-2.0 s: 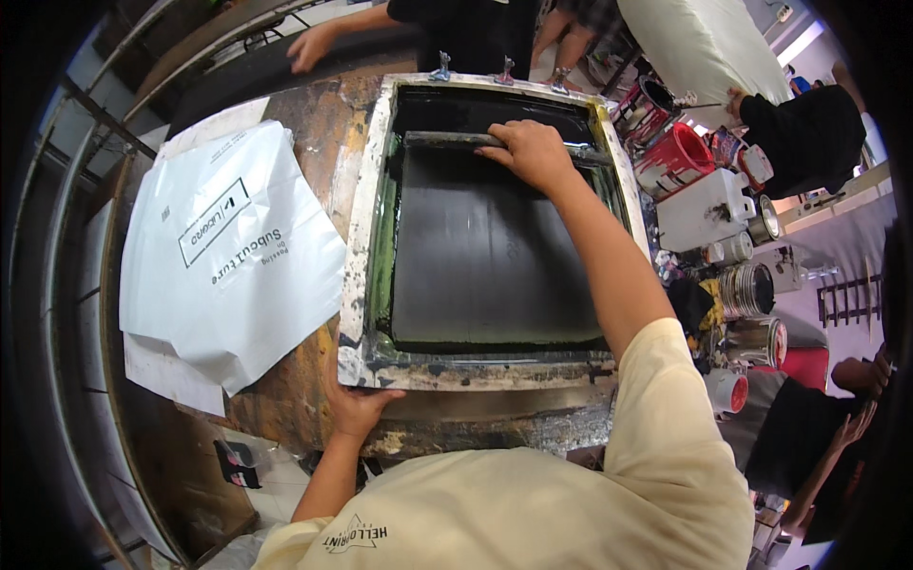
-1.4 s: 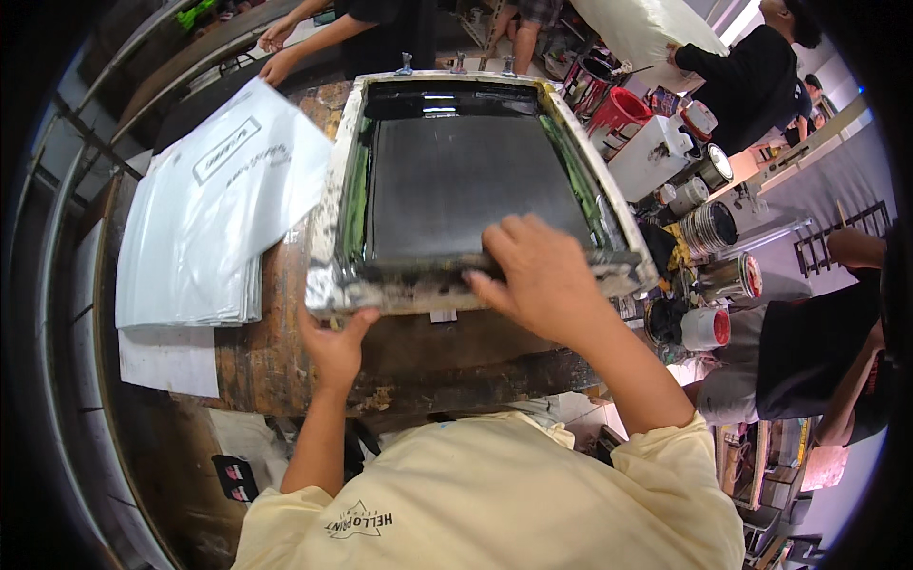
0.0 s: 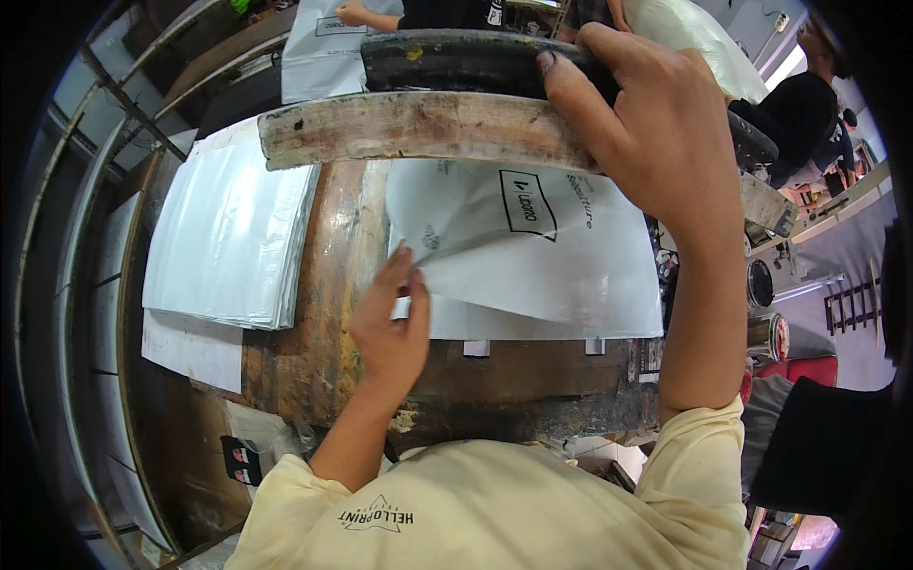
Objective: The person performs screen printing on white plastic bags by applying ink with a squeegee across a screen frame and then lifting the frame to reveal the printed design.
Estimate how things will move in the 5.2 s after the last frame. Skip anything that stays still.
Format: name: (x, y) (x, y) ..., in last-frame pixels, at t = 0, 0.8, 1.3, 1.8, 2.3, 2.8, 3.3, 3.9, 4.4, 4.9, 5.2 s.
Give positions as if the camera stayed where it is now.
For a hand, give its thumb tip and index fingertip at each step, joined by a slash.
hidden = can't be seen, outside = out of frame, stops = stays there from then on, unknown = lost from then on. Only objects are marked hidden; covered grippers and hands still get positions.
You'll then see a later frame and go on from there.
long dark ink-stained squeegee: (571, 68) (533, 67) (558, 82) (529, 326) (517, 265) (519, 139) (518, 157) (530, 318) (553, 163) (562, 74) (571, 61)
wooden screen printing frame: (506, 128) (471, 132) (476, 139) (511, 228) (509, 233) (513, 228) (509, 229) (512, 237) (504, 218) (506, 140) (515, 118)
white plastic bag: (525, 228) (276, 273) (258, 245) stops
white plastic bag: (478, 325) (478, 325) (478, 325) (478, 325) (478, 325) (478, 325) (478, 325) (478, 325) (478, 325) (520, 247) (526, 233)
left hand: (410, 273)/(402, 247) (175, 215)/(178, 189) (241, 181)/(225, 155) (422, 351)/(381, 309) (416, 375)/(375, 329) (421, 378)/(370, 325) (425, 378)/(364, 315) (419, 345)/(372, 297) (450, 342)/(392, 286) (463, 346)/(414, 305) (441, 263)/(428, 235)
right hand: (545, 58)/(584, 55) (575, 75)/(617, 72) (578, 92)/(610, 65) (514, 341)/(522, 315) (497, 280)/(503, 257) (491, 144)/(509, 137) (494, 163)/(508, 151) (502, 329)/(525, 309) (535, 176)/(580, 168) (552, 68)/(601, 88) (548, 56)/(579, 50)

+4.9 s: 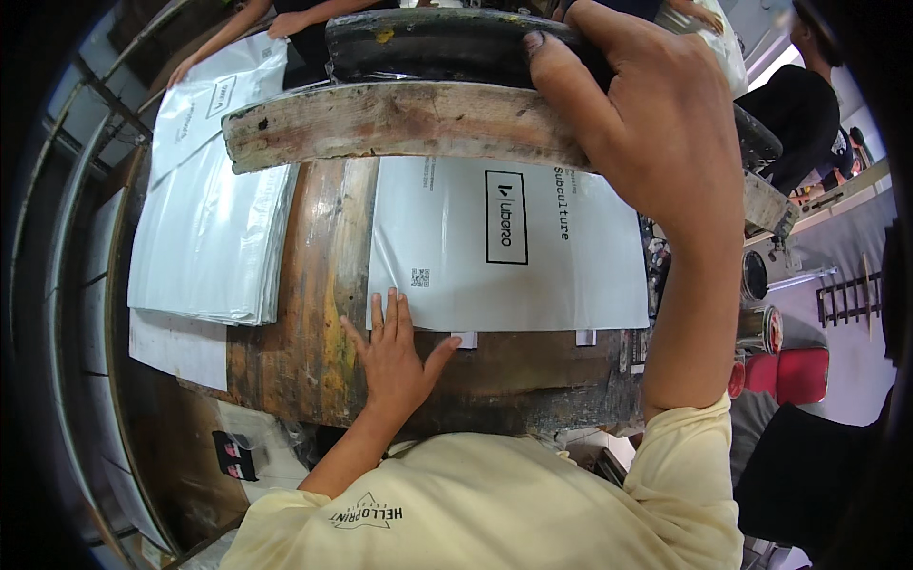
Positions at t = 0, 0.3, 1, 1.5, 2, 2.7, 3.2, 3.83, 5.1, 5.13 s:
long dark ink-stained squeegee: (556, 51) (566, 38) (549, 54) (552, 60) (514, 328) (499, 142) (511, 126) (512, 308) (559, 58) (558, 62)
wooden screen printing frame: (492, 123) (502, 99) (464, 114) (455, 127) (499, 218) (497, 218) (499, 219) (499, 218) (506, 120) (505, 123)
white plastic bag: (508, 235) (514, 222) (331, 240) (248, 219) (237, 208) (237, 208) (237, 208) (237, 208) hidden hidden
white plastic bag: hidden (491, 313) (491, 313) (491, 313) hidden hidden hidden hidden (520, 224) (520, 223)
left hand: (450, 338)/(399, 296) (425, 253)/(411, 225) (168, 239)/(166, 213) (212, 188)/(180, 162) (404, 350)/(365, 302) (405, 369)/(361, 322) (409, 377)/(348, 318) (410, 350)/(353, 299) (429, 272)/(416, 234) (419, 269)/(409, 230)
right hand: (545, 44)/(599, 68) (541, 32)/(575, 27) (561, 55)/(602, 54) (563, 66)/(588, 18) (495, 344)/(502, 314) (477, 152)/(492, 141) (481, 131)/(499, 121) (488, 316)/(509, 297) (543, 42)/(586, 53) (539, 46)/(582, 51)

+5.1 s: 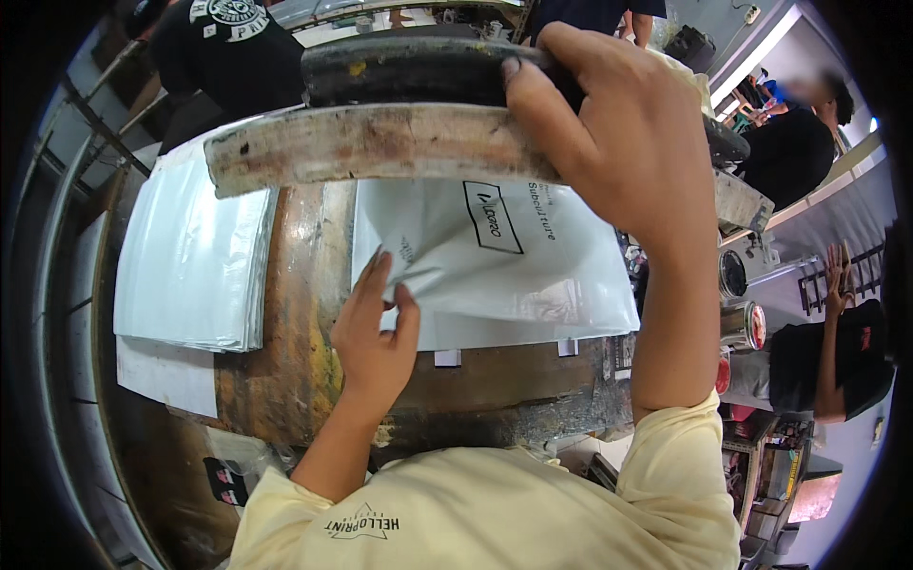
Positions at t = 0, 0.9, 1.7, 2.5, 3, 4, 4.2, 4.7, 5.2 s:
long dark ink-stained squeegee: (528, 80) (517, 78) (483, 334) (486, 132) (489, 190) (520, 121) (513, 88) (516, 65) (509, 81)
wooden screen printing frame: (478, 141) (427, 142) (477, 230) (478, 227) (478, 225) (463, 181) (453, 156) (458, 130) (424, 147)
white plastic bag: (496, 235) (245, 231) (140, 166) (140, 166) (140, 166) (140, 166) (140, 166) (140, 166) hidden
white plastic bag: (471, 333) (471, 333) (471, 333) (471, 333) (471, 333) (471, 333) (481, 254) (485, 233) (315, 274)
left hand: (400, 285)/(389, 248) (148, 225)/(116, 204) (387, 378)/(347, 321) (390, 388)/(336, 335) (392, 377)/(335, 329) (439, 371)/(380, 321) (441, 367)/(385, 319) (356, 291)/(348, 264) (147, 253)/(152, 240)
right hand: (509, 65)/(551, 66) (540, 80)/(569, 63) (476, 357)/(473, 325) (466, 136)/(479, 127) (467, 200)/(482, 187) (522, 128)/(548, 97) (517, 92)/(555, 78) (516, 64)/(557, 57) (538, 88)/(567, 66)

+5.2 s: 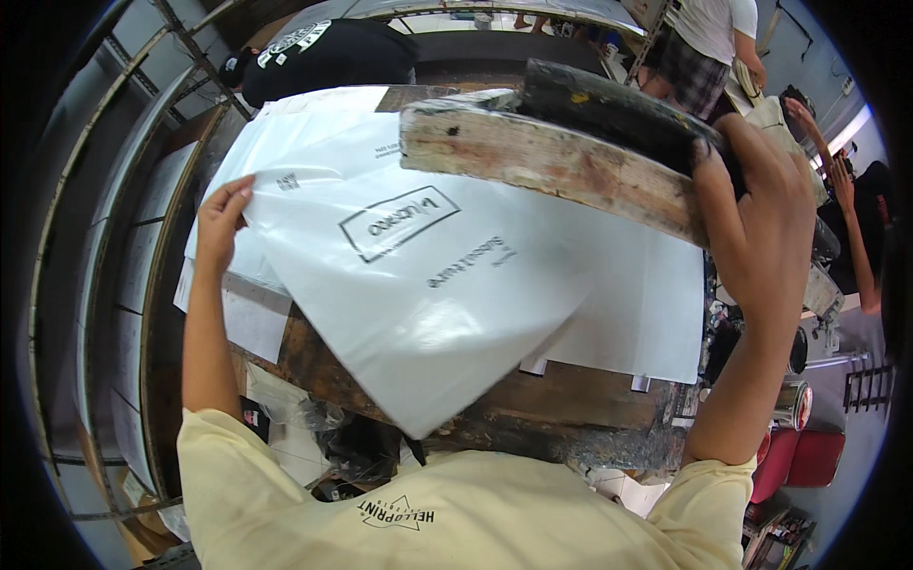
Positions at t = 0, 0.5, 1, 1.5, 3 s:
long dark ink-stained squeegee: (678, 135) (677, 148) (584, 350) (581, 294) (596, 272)
wooden screen printing frame: (592, 171) (587, 178) (591, 259) (580, 255) (585, 253)
white plastic bag: (421, 256) (325, 221) stops
left hand: (247, 191)/(254, 179) (262, 151)/(230, 123) (475, 359)/(445, 303) (463, 378)/(436, 324) (472, 371)/(429, 309)
right hand: (704, 152)/(724, 136) (705, 167)/(724, 125) (569, 361)/(582, 337) (570, 310)/(575, 278) (576, 280)/(595, 270)

